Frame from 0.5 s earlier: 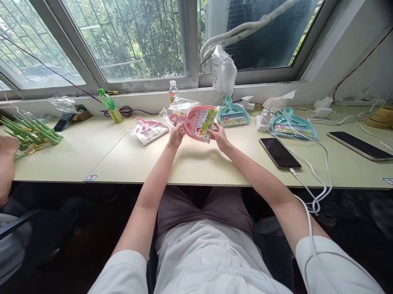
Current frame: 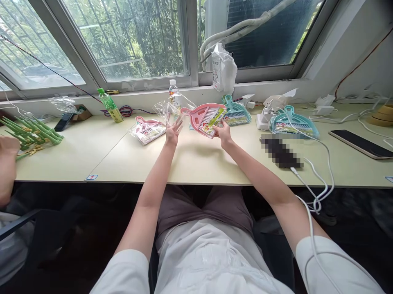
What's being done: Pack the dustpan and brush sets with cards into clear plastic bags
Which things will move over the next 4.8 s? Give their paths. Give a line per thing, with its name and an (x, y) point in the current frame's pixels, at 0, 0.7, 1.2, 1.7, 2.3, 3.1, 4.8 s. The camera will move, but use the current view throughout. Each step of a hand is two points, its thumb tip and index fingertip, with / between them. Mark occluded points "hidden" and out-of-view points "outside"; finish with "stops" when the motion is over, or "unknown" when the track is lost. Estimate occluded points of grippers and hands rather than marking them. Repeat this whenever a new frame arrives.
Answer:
pink dustpan and brush set with card: (206, 119) (203, 127) (201, 125) (205, 127) (204, 134) (200, 139) (198, 134)
clear plastic bag: (173, 109) (161, 112) (164, 108) (161, 109) (174, 109) (196, 119) (185, 117)
left hand: (175, 120)/(167, 114) (163, 124)/(152, 117) (165, 120)/(157, 112) (163, 122)/(153, 113) (168, 121)/(162, 112) (182, 124)/(179, 115) (179, 127)/(172, 120)
right hand: (210, 125)/(214, 119) (212, 132)/(210, 125) (209, 131)/(209, 124) (211, 132)/(213, 126) (213, 137)/(214, 136) (205, 135)/(201, 135) (206, 133)/(207, 128)

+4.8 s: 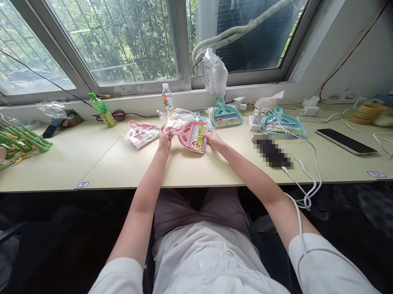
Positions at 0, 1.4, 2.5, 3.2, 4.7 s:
pink dustpan and brush set with card: (193, 136) (197, 131) (201, 126) (202, 125) (199, 125)
clear plastic bag: (179, 120) (170, 115) (180, 112) (175, 117) (181, 112)
left hand: (173, 130)/(166, 124) (170, 125)/(162, 119) (188, 127)/(192, 123) (181, 126)/(178, 121) (189, 128)/(190, 125)
right hand: (200, 135)/(201, 130) (204, 133)/(206, 128) (203, 127)/(207, 125) (207, 127)/(211, 124) (202, 126)/(206, 123)

